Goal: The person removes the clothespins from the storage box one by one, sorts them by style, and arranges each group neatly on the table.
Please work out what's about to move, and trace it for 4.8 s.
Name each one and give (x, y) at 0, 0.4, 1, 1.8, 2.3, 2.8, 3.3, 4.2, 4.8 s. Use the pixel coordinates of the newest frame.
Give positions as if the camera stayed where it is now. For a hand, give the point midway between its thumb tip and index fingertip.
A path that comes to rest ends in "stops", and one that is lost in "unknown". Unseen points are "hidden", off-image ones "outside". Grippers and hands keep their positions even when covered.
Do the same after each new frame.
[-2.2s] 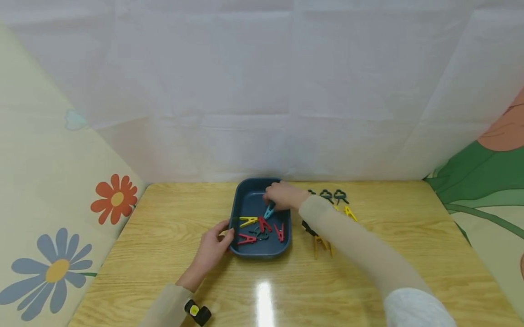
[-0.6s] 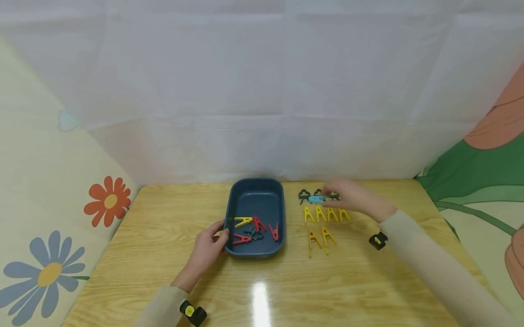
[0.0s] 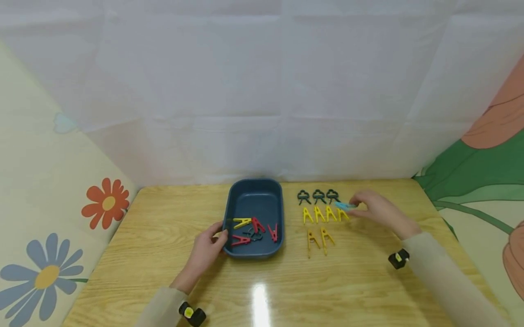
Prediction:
light blue clothespin: (343, 206) (353, 208) (352, 210) stops
right hand: (330, 209) (337, 211) (336, 213) (335, 213) (335, 214) (337, 209) (326, 201) (280, 196) (254, 211)

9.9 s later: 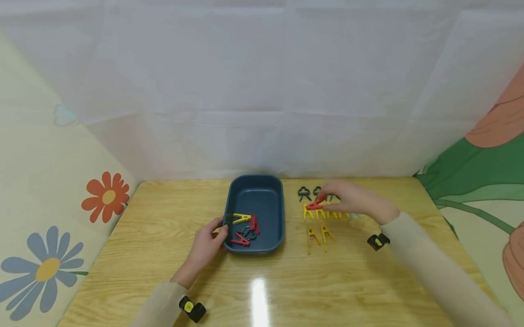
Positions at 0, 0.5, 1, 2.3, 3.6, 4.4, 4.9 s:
red clothespin: (314, 206) (345, 203) (363, 203) (365, 208) hidden (365, 209) (365, 209)
right hand: (302, 204) (332, 204) (347, 205) (347, 210) (337, 196) (278, 192) (243, 211)

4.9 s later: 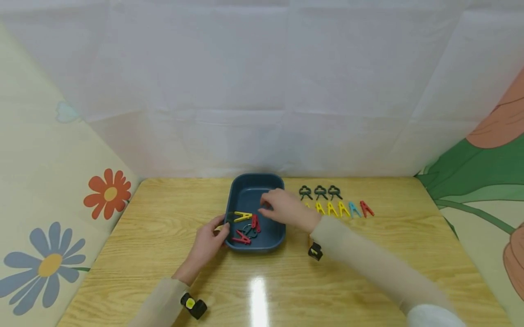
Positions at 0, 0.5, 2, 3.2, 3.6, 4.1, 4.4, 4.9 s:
red clothespin: (255, 223) (255, 223) (257, 219) (279, 197) (301, 196) (331, 194) (349, 197) (372, 200)
right hand: (245, 209) (240, 222) (247, 223) (266, 204) (287, 200) (315, 199) (331, 201) (352, 204)

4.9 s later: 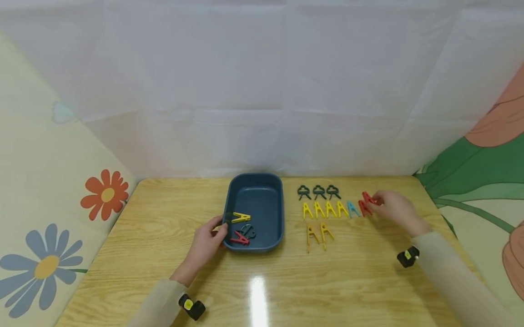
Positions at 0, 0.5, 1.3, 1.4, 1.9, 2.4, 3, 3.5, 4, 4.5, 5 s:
red clothespin: (369, 199) (375, 204) stops
right hand: (350, 203) (357, 208) (358, 210) (358, 210) (357, 201) (333, 194) (287, 190) (251, 202) (233, 223) (230, 225) (238, 223)

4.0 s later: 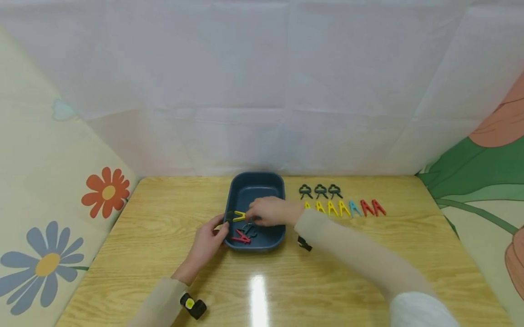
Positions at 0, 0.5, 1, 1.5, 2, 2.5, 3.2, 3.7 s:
dark green clip: (250, 231) (250, 231) (250, 231) (250, 231) (254, 230) (254, 227) (258, 217) (280, 195)
right hand: (235, 222) (231, 224) (239, 221) (234, 222) (238, 222) (241, 222) (246, 212) (269, 193)

